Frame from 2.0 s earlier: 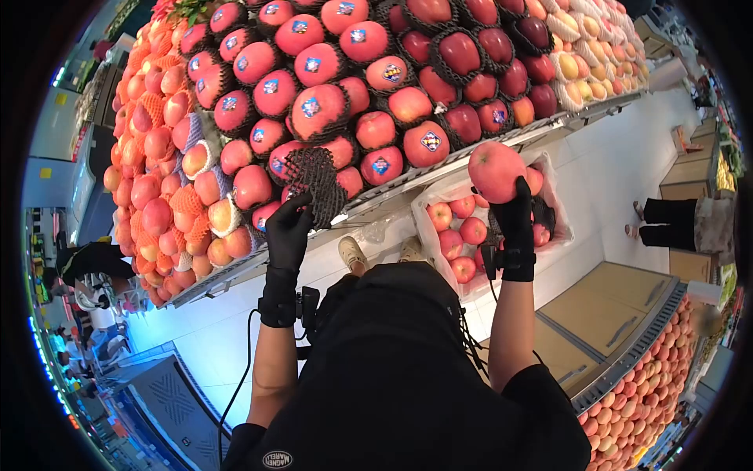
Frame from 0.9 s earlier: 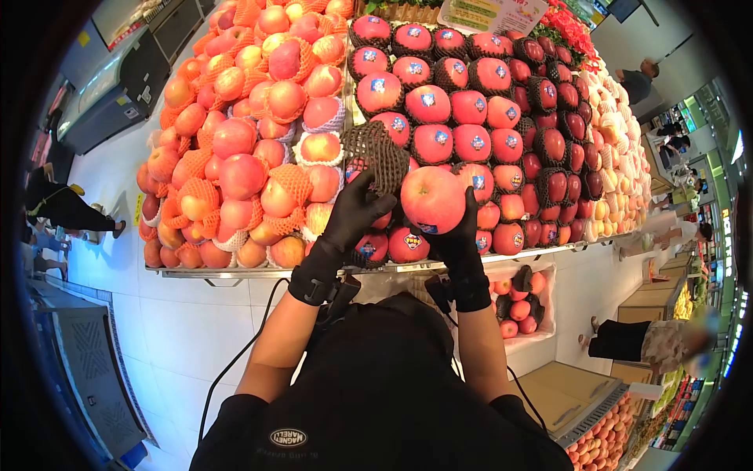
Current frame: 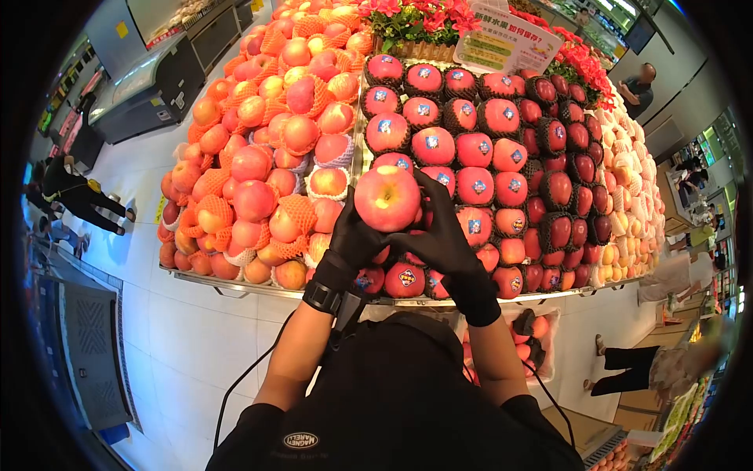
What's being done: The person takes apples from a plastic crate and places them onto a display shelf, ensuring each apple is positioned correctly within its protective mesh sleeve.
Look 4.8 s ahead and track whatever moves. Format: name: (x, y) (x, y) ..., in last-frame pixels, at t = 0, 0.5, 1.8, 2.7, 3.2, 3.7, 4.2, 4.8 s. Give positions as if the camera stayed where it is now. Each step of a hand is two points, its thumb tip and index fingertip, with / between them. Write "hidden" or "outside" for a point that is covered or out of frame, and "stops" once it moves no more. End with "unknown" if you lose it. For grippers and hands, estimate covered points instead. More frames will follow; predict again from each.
large red apple with blue sticker: (387, 198) (410, 198) (402, 206) (401, 196) (383, 198) (388, 194) (388, 197) (396, 206)
black foam mesh sleeve: (367, 195) (368, 204) (370, 166) (365, 173) (361, 173) (358, 173) (355, 173) (378, 166)
left hand: (404, 230)/(385, 188) (370, 201)/(388, 196) (395, 246)/(379, 179) (413, 222)/(383, 173) (409, 236)/(367, 180) (420, 231)/(385, 180) (393, 213)/(373, 175) (408, 243)/(390, 182)
right hand: (390, 242)/(419, 174) (402, 219)/(430, 171) (402, 245)/(412, 176) (394, 229)/(431, 175) (409, 239)/(429, 182) (417, 219)/(424, 188) (418, 205)/(430, 179) (388, 235)/(396, 179)

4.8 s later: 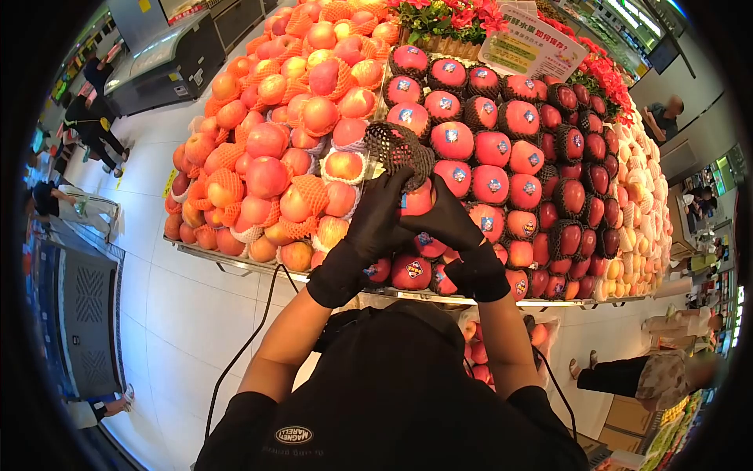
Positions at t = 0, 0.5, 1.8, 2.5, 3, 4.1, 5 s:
large red apple with blue sticker: (413, 193) (464, 189) (435, 195) (424, 201) (408, 198) (398, 210) (420, 191)
black foam mesh sleeve: (398, 152) (376, 150) (409, 170) (402, 192) (407, 212) (399, 224) (420, 194)
left hand: (420, 233)/(408, 169) (377, 175)/(372, 167) (399, 183)/(386, 156) (422, 218)/(414, 176) (382, 213)/(399, 188) (382, 220)/(397, 197) (410, 200)/(404, 175)
right hand: (403, 222)/(415, 167) (478, 192)/(472, 176) (441, 200)/(440, 174) (430, 201)/(442, 175) (441, 204)/(430, 199) (437, 201)/(433, 206) (430, 204)/(448, 167)

